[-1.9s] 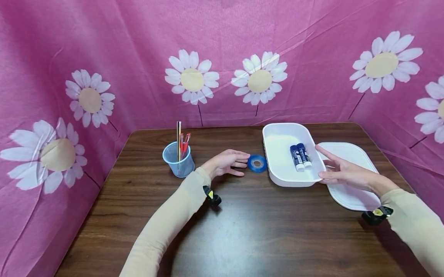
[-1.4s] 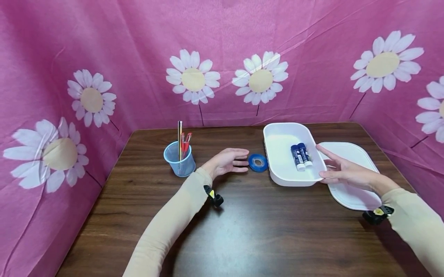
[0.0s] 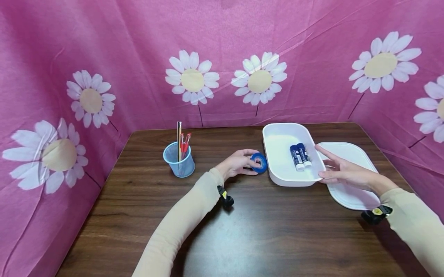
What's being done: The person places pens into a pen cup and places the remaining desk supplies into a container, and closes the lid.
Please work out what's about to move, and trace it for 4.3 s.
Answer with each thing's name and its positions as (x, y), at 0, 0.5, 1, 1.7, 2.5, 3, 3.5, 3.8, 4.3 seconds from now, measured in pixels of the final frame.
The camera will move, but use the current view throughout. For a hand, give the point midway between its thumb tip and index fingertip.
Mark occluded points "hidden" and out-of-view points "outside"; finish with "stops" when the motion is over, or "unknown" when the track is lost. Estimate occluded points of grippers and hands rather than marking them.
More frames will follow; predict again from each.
blue tape roll: (258, 163) (258, 163) (256, 160) (262, 154) (273, 155) (280, 156) (284, 155) stops
left hand: (265, 160) (264, 159) (262, 154) (268, 147) (275, 149) (281, 151) (288, 147) stops

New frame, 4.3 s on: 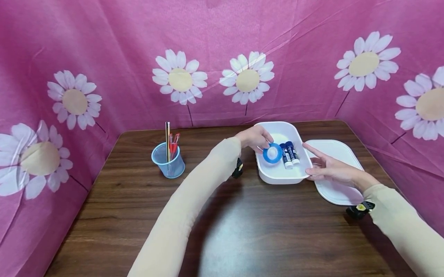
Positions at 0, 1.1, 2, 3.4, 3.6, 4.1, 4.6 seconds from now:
left hand: (276, 146) (279, 149) (284, 141) (268, 160) stops
right hand: (313, 158) (312, 158) (317, 156) (376, 185) (375, 187) (367, 189) (365, 188)

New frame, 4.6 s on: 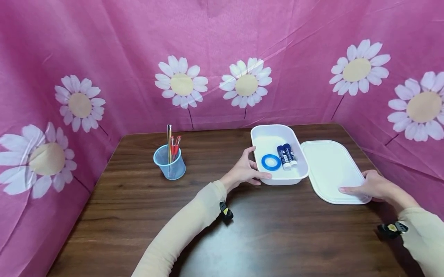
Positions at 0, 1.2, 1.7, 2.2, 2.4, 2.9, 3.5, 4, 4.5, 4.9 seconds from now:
white plastic container lid: (334, 172) (341, 163) (341, 157) (337, 158) (336, 157) (337, 155) (339, 151) (337, 146) (336, 148) (328, 144)
right hand: (360, 188) (365, 173) (375, 161) (361, 164) (363, 167) unknown

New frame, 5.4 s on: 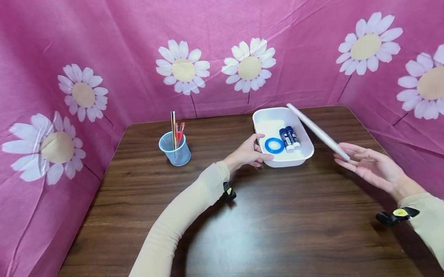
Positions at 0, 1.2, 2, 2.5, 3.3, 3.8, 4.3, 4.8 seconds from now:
white plastic container lid: (318, 132) (310, 134) (286, 125) (282, 126) (282, 130) stops
left hand: (274, 146) (270, 143) (267, 133) (267, 136) (267, 138) stops
right hand: (356, 150) (347, 150) (323, 137) (318, 139) (317, 141) (317, 143) stops

